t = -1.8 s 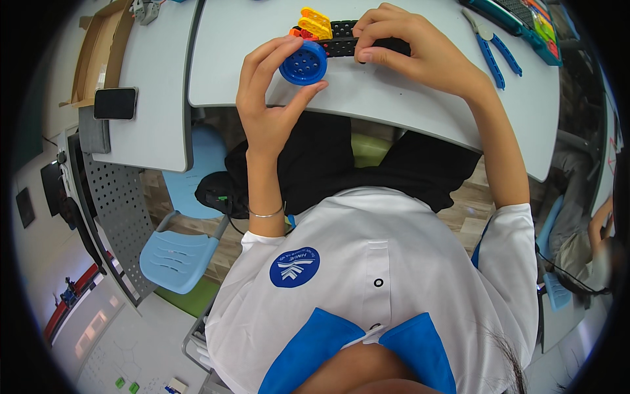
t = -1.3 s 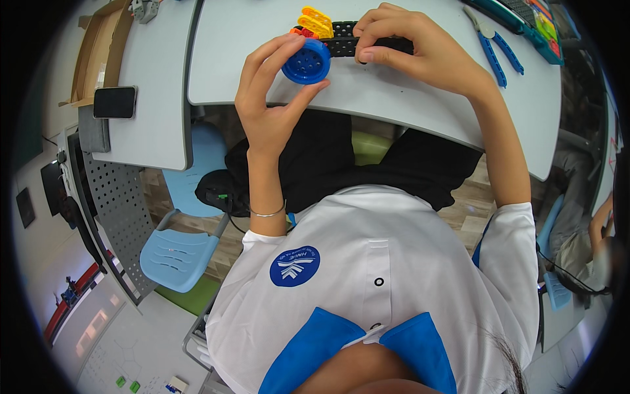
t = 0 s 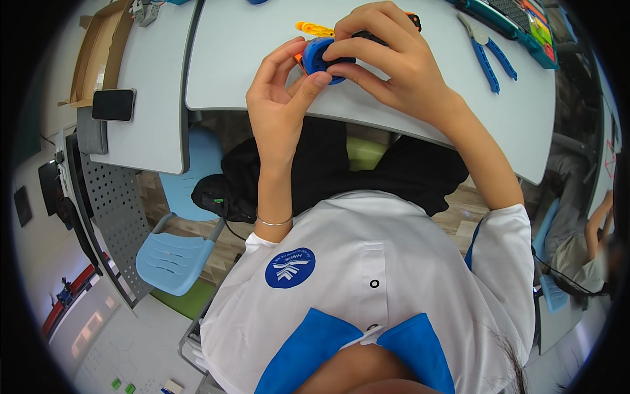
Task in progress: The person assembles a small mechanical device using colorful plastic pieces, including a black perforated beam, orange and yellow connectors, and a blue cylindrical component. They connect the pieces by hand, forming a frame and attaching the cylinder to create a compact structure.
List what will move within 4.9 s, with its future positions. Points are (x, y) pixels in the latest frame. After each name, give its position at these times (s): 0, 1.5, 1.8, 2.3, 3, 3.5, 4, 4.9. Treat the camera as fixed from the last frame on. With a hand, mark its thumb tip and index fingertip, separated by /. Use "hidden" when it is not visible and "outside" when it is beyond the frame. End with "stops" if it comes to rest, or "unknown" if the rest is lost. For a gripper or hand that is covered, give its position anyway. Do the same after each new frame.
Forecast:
black perforated frame with orange and yellow connectors: (360, 35) (350, 41) (346, 40) (357, 45) (354, 45) (351, 44) (352, 32) (333, 27)
blue plastic wheel: (324, 60) (333, 76) (331, 75) (328, 76) (327, 75) (327, 74) (319, 73) (293, 51)
left hand: (331, 75)/(305, 42) (339, 91)/(309, 49) (335, 91)/(305, 49) (329, 89)/(304, 45) (328, 88)/(298, 42) (326, 84)/(291, 42) (310, 75)/(292, 36) (265, 11)/outside
right hand: (336, 69)/(339, 54) (344, 86)/(324, 32) (345, 83)/(321, 38) (347, 82)/(318, 27) (344, 80)/(314, 28) (344, 75)/(312, 40) (333, 82)/(307, 47) (357, 43)/(359, 7)

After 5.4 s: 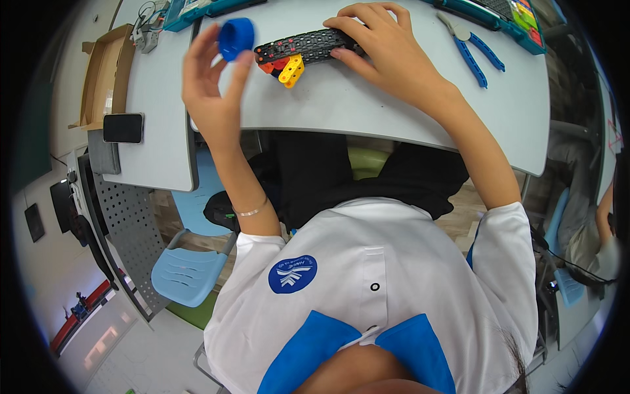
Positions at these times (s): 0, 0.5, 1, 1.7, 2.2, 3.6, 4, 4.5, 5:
black perforated frame with orange and yellow connectors: (313, 46) (315, 46) (317, 47) (331, 54) (348, 59) (368, 73) (367, 69) (365, 56) (364, 67)
blue plastic wheel: hidden hidden hidden hidden hidden hidden hidden (325, 86) (335, 101)
blue plastic wheel: (236, 38) (270, 37) (270, 43) (280, 47) (301, 47) (331, 59) (321, 49) (327, 33) (320, 49)
small black axle cap: hidden hidden hidden (410, 58) (398, 20) hidden (317, 48) hidden hidden
left hand: (256, 51)/(227, 28) (286, 52)/(262, 16) (281, 61)/(268, 23) (307, 74)/(271, 28) (325, 79)/(293, 30) (356, 88)/(330, 30) (353, 82)/(315, 27) (336, 95)/(322, 30) (329, 111)/(312, 38)
right hand: (340, 54)/(335, 24) (343, 54)/(335, 28) (341, 58)/(334, 28) (410, 57)/(409, 45) (401, 32)/(400, 20) (338, 57)/(354, 52) (358, 67)/(340, 35) (401, 63)/(389, 39) (396, 53)/(388, 43)

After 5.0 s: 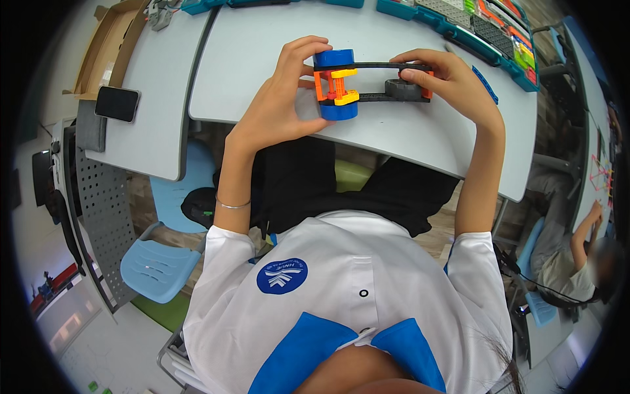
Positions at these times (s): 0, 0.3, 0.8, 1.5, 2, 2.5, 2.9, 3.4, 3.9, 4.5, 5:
black perforated frame with orange and yellow connectors: (372, 83) (372, 85) (373, 90) (366, 54) (365, 51) (300, 46) (403, 57) (305, 44) (357, 50) (381, 54) (358, 54)
blue plastic wheel: (339, 110) (340, 113) (341, 120) (328, 73) (326, 67) (264, 66) (369, 71) (267, 63) (317, 65) (350, 75) (325, 75)
blue plastic wheel: (334, 59) (333, 62) (334, 65) (330, 30) (330, 26) (268, 27) (369, 29) (276, 21) (324, 22) (346, 30) (322, 31)
left hand: (331, 120)/(331, 46) (333, 120)/(331, 54) (331, 132)/(327, 58) (329, 81)/(310, 16) (273, 38)/(255, 20) (222, 46)/(245, 24) (226, 46)/(256, 24) (225, 46)/(249, 27) (247, 45)/(263, 28) (263, 47)/(264, 35) (487, 261)/(415, 289)
right hand: (403, 75)/(396, 64) (402, 75)/(395, 66) (402, 80)/(396, 74) (395, 82)/(398, 43) (392, 78)/(396, 34) (359, 51)/(377, 14) (449, 61)/(451, 46) (422, 72)/(435, 46) (394, 81)/(418, 46) (412, 75)/(430, 51) (372, 76)/(400, 32)

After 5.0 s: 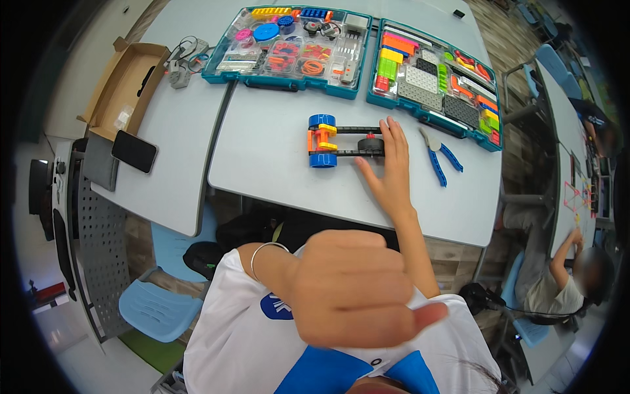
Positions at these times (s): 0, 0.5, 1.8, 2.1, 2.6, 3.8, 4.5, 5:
black perforated frame with orange and yellow connectors: (349, 142) (291, 126) (304, 141) (304, 139) (343, 151) (346, 144) (401, 169) (292, 149)
blue plastic wheel: (323, 160) (259, 126) (271, 150) (272, 148) (312, 162) (314, 148) (374, 181) (260, 164)
blue plastic wheel: (322, 121) (279, 97) (285, 114) (284, 112) (322, 123) (329, 114) (379, 142) (263, 127)
left hand: (422, 295)/(380, 307) (465, 344)/(411, 365) (455, 357)/(401, 362) (446, 366)/(391, 362) (474, 366)/(416, 337) (411, 315)/(371, 318) (326, 167)/(316, 144) (272, 144)/(249, 125)
right hand: (360, 160)/(384, 123) (319, 159)/(323, 128) (340, 170)/(346, 136) (332, 179)/(329, 146) (371, 180)/(381, 148) (373, 172)/(386, 142) (414, 173)/(437, 153) (346, 183)/(361, 146)

